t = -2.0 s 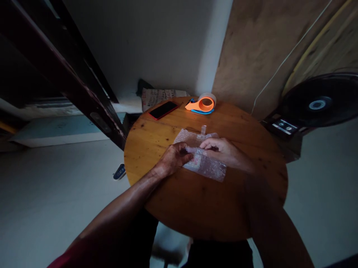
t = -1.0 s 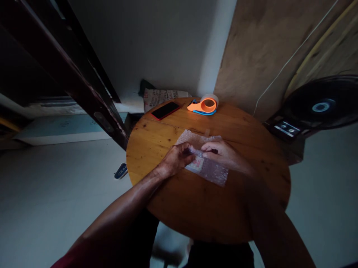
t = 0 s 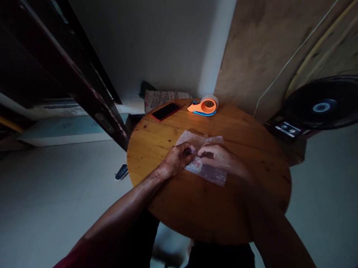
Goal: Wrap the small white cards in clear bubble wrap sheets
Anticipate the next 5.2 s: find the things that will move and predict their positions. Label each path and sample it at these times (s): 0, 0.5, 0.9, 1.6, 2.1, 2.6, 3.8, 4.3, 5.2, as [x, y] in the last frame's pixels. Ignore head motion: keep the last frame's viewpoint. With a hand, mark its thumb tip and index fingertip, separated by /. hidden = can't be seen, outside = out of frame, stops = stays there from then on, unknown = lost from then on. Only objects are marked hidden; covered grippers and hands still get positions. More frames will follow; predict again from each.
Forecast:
left hand: [195, 156]/[195, 154] [195, 156]/[195, 153] [194, 156]/[195, 153] [194, 154]/[195, 151] [189, 153]/[190, 148] [186, 152]/[188, 147] [187, 153]/[187, 145] [187, 153]/[188, 148] [187, 154]/[188, 149]

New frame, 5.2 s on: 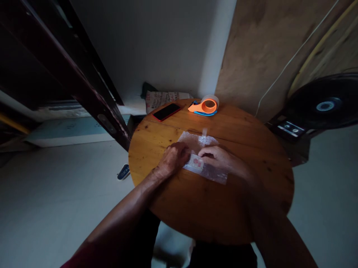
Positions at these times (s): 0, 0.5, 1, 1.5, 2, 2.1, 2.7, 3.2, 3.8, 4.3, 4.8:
left hand: [188, 153]/[189, 149] [187, 154]/[189, 150] [187, 154]/[189, 150] [188, 154]/[189, 151] [187, 154]/[189, 152] [188, 153]/[189, 151] [181, 149]/[183, 147] [177, 146]/[174, 144] [178, 149]/[175, 150] [177, 150]/[175, 152] [183, 155]/[178, 156]

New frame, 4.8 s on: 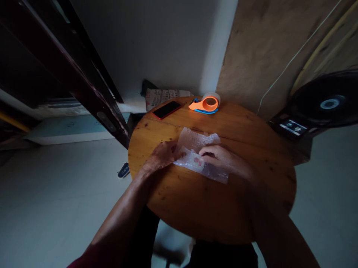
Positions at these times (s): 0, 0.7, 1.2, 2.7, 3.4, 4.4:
left hand: [183, 153]/[178, 154] [184, 158]/[181, 157] [186, 162]/[186, 155] [184, 159]/[188, 155] [191, 159]/[192, 158] [193, 165]/[202, 162]

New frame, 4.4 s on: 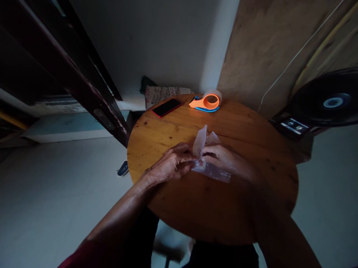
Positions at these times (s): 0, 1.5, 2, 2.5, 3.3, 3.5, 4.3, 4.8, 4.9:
clear bubble wrap sheet: [208, 156] [210, 156] [209, 156] [206, 153] [200, 149] [199, 149] [200, 150] [201, 151] [202, 152]
right hand: [203, 158]/[203, 162] [224, 161]/[226, 162] [215, 163]/[216, 166] [213, 159]/[214, 163] [203, 154]/[204, 149] [201, 161]/[202, 150] [212, 158]/[207, 146] [209, 151]/[202, 149] [211, 150]/[205, 149]

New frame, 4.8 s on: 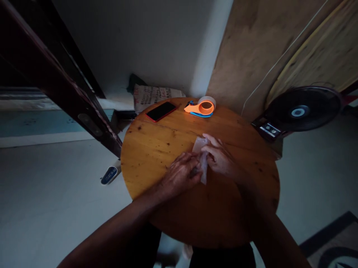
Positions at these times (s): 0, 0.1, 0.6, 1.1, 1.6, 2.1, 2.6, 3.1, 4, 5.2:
clear bubble wrap sheet: [201, 159] [202, 159] [202, 161] [201, 156] [201, 155] [200, 155] [202, 155] [202, 159] [197, 172] [196, 165]
left hand: [199, 172]/[200, 169] [199, 173]/[199, 170] [199, 174]/[205, 161] [199, 173]/[205, 165] [200, 174]/[205, 166] [199, 175]/[206, 168] [198, 173]/[205, 166] [198, 172]/[204, 162] [191, 174]/[198, 163] [200, 163]/[193, 162]
right hand: [208, 157]/[201, 156] [210, 156]/[204, 156] [203, 148]/[198, 147] [207, 147]/[206, 143] [203, 147]/[202, 147] [202, 146]/[204, 148] [206, 145]/[207, 145] [208, 155]/[209, 155] [203, 176]/[203, 180] [201, 164]/[199, 163]

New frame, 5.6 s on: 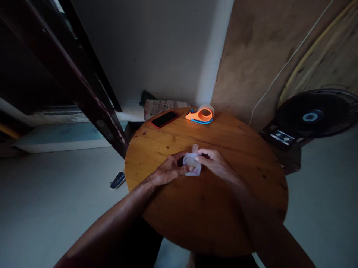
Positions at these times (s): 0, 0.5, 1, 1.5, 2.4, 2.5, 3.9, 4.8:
clear bubble wrap sheet: [192, 165] [188, 162] [187, 164] [185, 163] stops
left hand: [195, 168]/[195, 158] [190, 158]/[191, 155] [192, 162]/[195, 154] [191, 161]/[191, 151] [190, 159]/[189, 152] stops
right hand: [195, 157]/[194, 161] [191, 165]/[186, 154] [190, 166]/[185, 159] [189, 165]/[182, 158] [191, 164]/[185, 157] [190, 164]/[185, 157] [190, 164]/[185, 157] [190, 162]/[186, 153]

